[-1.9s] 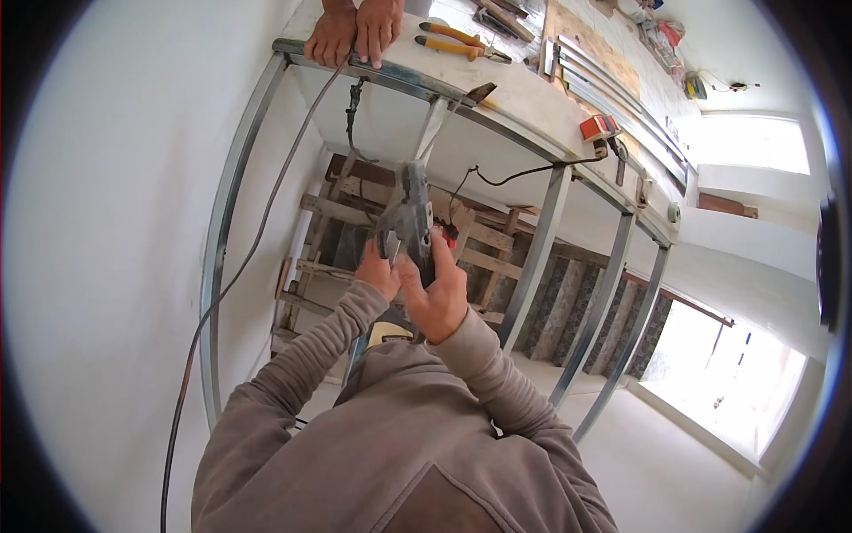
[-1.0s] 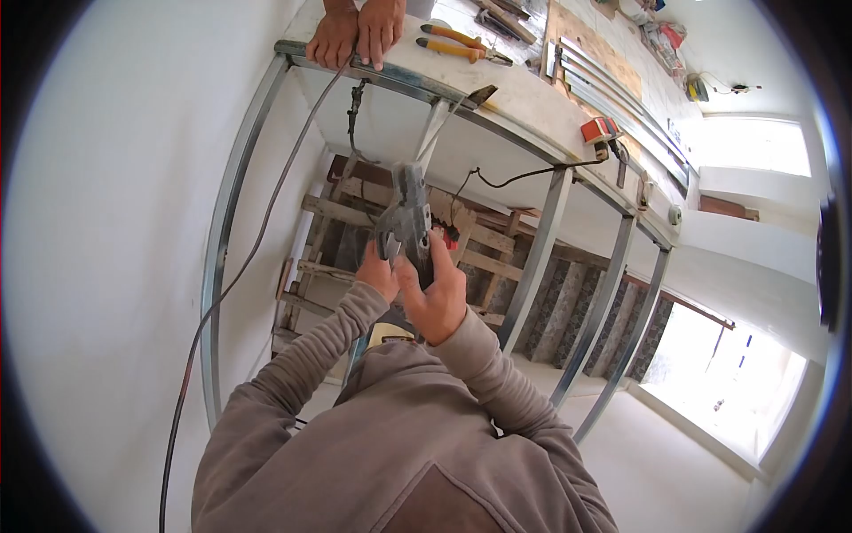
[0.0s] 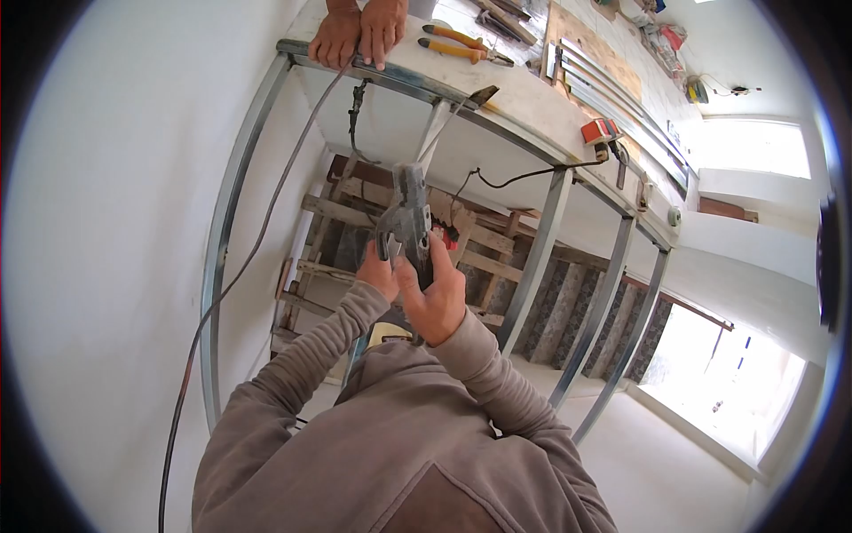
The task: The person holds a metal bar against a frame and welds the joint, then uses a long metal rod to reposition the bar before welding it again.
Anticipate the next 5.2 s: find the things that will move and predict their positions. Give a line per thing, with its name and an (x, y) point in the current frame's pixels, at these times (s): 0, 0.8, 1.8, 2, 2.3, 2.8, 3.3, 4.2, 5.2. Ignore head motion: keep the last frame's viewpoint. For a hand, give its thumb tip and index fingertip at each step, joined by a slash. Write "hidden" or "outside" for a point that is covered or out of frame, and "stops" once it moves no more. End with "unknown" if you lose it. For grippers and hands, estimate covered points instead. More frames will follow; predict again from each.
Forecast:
welding electrode holder with rod: (413, 225) (453, 238) (465, 243) (487, 256) (548, 331) (532, 351) hidden hidden (527, 315)
left hand: (402, 261)/(391, 238) (399, 259)/(384, 228) (398, 258)/(386, 228) (399, 257)/(387, 227) (447, 266)/(443, 265) (401, 246)/(399, 252) (409, 232)/(407, 241) (408, 232)/(404, 240) (387, 202)/(383, 199)
right hand: (404, 261)/(419, 229) (441, 267)/(453, 244) (457, 275)/(473, 250) (474, 290)/(486, 271) (527, 339)/(528, 325) (513, 363)/(513, 352) (500, 353)/(501, 348) (492, 348)/(494, 345) (511, 350)/(514, 327)

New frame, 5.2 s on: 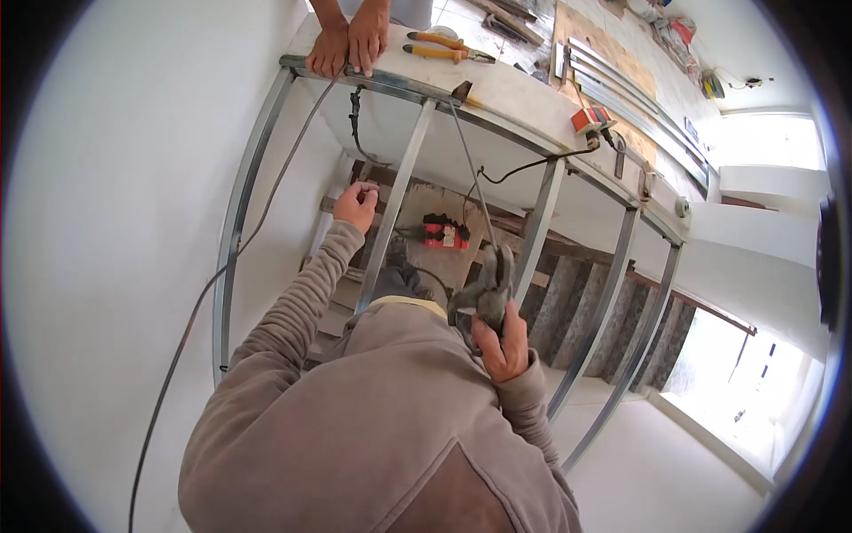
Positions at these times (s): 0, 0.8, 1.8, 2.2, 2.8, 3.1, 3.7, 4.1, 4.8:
welding electrode holder with rod: (493, 290) (400, 211) (390, 207) (395, 208) (501, 278) (543, 290) (541, 300) (547, 297) (559, 313)
chipping hammer with long metal handle: (379, 80) (379, 80) (379, 80) (379, 80) (379, 80) (379, 80) (379, 81) (398, 73) (482, 95)
left hand: (377, 194)/(376, 192) (391, 253)/(379, 227) (391, 253)/(381, 227) (393, 254)/(381, 226) (362, 85)/(369, 72) (371, 81)/(379, 71) (369, 80)/(378, 71) (389, 82)/(408, 69) (483, 114)/(472, 95)
right hand: (476, 324)/(481, 302) (398, 247)/(415, 212) (388, 243)/(408, 209) (391, 243)/(411, 210) (469, 297)/(483, 277) (510, 303)/(515, 301) (509, 314)/(513, 309) (512, 314)/(516, 311) (530, 326)/(532, 325)

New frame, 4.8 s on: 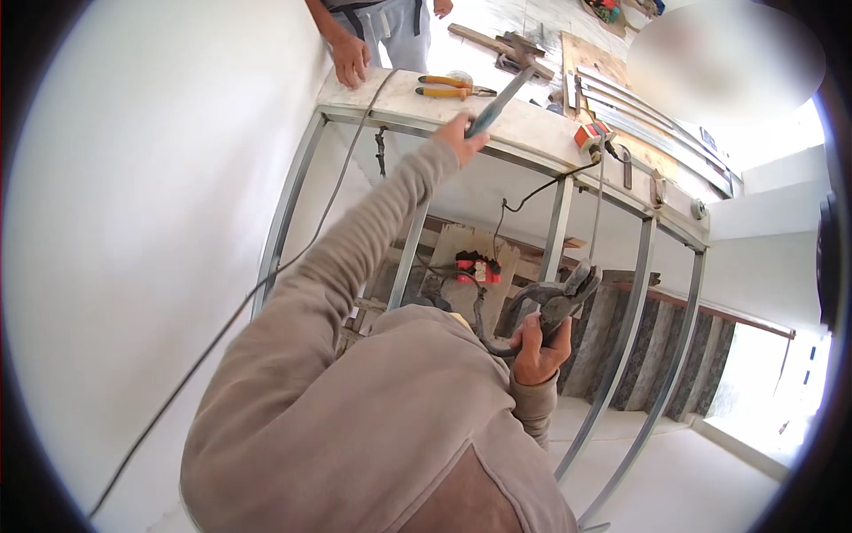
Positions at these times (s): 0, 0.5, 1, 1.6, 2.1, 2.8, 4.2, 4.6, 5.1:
welding electrode holder with rod: (562, 304) (540, 285) (488, 253) (488, 233) (491, 228) (478, 222) (491, 214) stops
chipping hammer with long metal handle: (481, 123) (407, 209) (382, 187) (396, 190) (415, 188) stops
left hand: (483, 139)/(473, 124) (416, 210)/(406, 195) (390, 191)/(383, 176) (400, 195)/(397, 179) (417, 196)/(410, 179) stops
right hand: (534, 318)/(536, 317) (515, 310)/(517, 304) (473, 280)/(481, 269) (474, 255)/(484, 248) (478, 249)/(489, 238) (469, 242)/(481, 227) (478, 239)/(487, 226) stops

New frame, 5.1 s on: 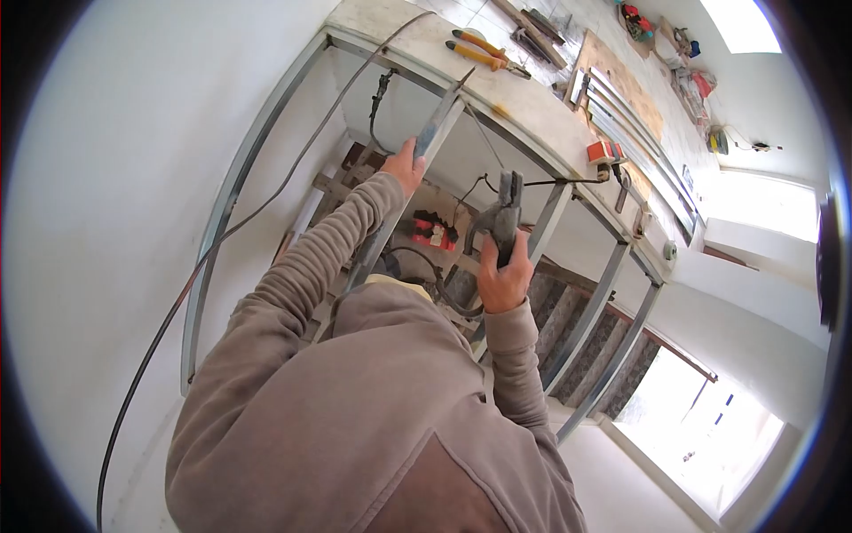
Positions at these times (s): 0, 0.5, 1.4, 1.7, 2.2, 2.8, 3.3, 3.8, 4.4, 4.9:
welding electrode holder with rod: (506, 219) (500, 214) (496, 216) (524, 265) (532, 290) (546, 306) (547, 301) (532, 294) (510, 272) (473, 238)
chipping hammer with long metal handle: (418, 152) (419, 151) (414, 171) (378, 154) (353, 68) (428, 7) outside (342, 137) (356, 149) (356, 150)
long black power cable: (224, 236) (224, 236) (224, 236) (224, 236) (224, 236) (233, 139) (211, 157) (199, 188) stops
left hand: (422, 159)/(410, 137) (423, 158)/(413, 136) (421, 180)/(419, 169) (387, 162)/(379, 142) (358, 79)/(356, 61) (428, 13)/(422, 10) outside (349, 145)/(350, 147) (363, 154)/(361, 156) (363, 154)/(362, 153)
right hand: (489, 239)/(500, 226) (484, 236)/(496, 223) (481, 235)/(490, 226) (497, 283)/(503, 276) (508, 300)/(513, 297) (521, 315)/(532, 297) (522, 310)/(534, 290) (511, 308)/(518, 284) (486, 293)/(489, 282) (454, 261)/(462, 254)

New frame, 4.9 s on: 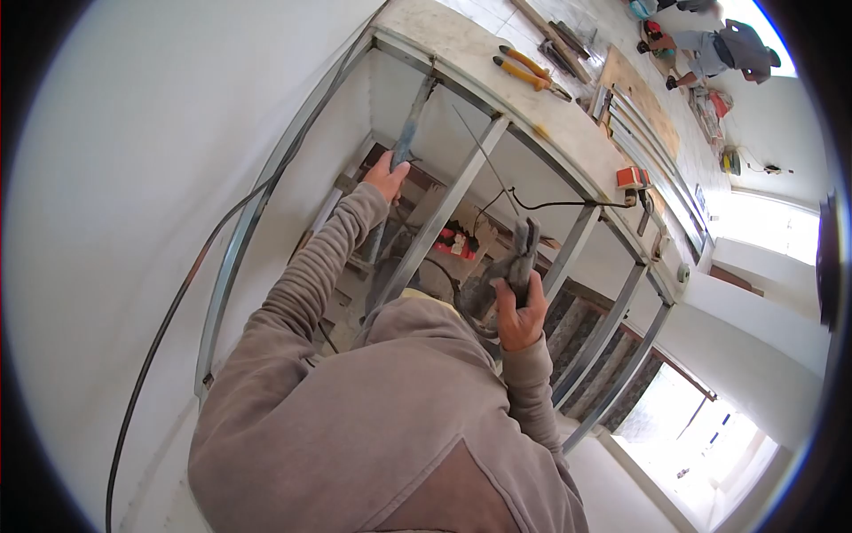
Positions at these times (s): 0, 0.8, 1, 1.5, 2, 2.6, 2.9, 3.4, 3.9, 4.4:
welding electrode holder with rod: (522, 263) (477, 198) (474, 194) (475, 195) (477, 195) (491, 196) (515, 192) (572, 251) (512, 200) (499, 190)
right hand: (502, 284)/(509, 276) (471, 221)/(483, 202) (470, 216)/(482, 199) (470, 219)/(482, 196) (471, 218)/(483, 196) (480, 217)/(491, 202) (500, 215)/(512, 207) (550, 265)/(551, 266) (495, 217)/(504, 209) (485, 208)/(497, 199)

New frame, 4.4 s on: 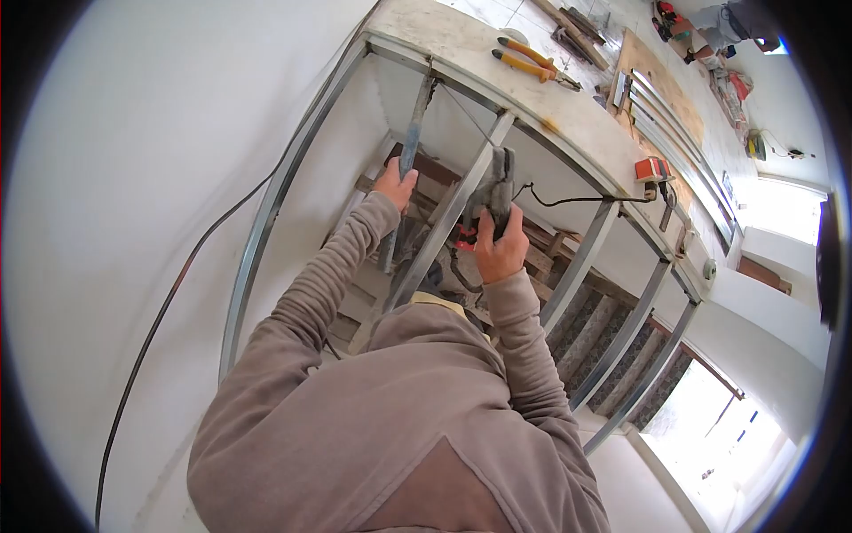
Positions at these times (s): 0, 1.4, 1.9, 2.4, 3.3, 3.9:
welding electrode holder with rod: (501, 193) (574, 353) (559, 383) (553, 381) hidden hidden
chipping hammer with long metal handle: (406, 165) (565, 125) (562, 107) hidden hidden hidden
left hand: (415, 173)/(407, 166) (557, 138)/(558, 119) (565, 117)/(567, 95) (560, 177)/(552, 158) (442, 226)/(442, 223) (442, 230)/(441, 225)
right hand: (487, 213)/(499, 202) (555, 347)/(557, 348) (548, 375)/(542, 374) (549, 377)/(545, 374) (559, 367)/(552, 357) (556, 366)/(549, 356)

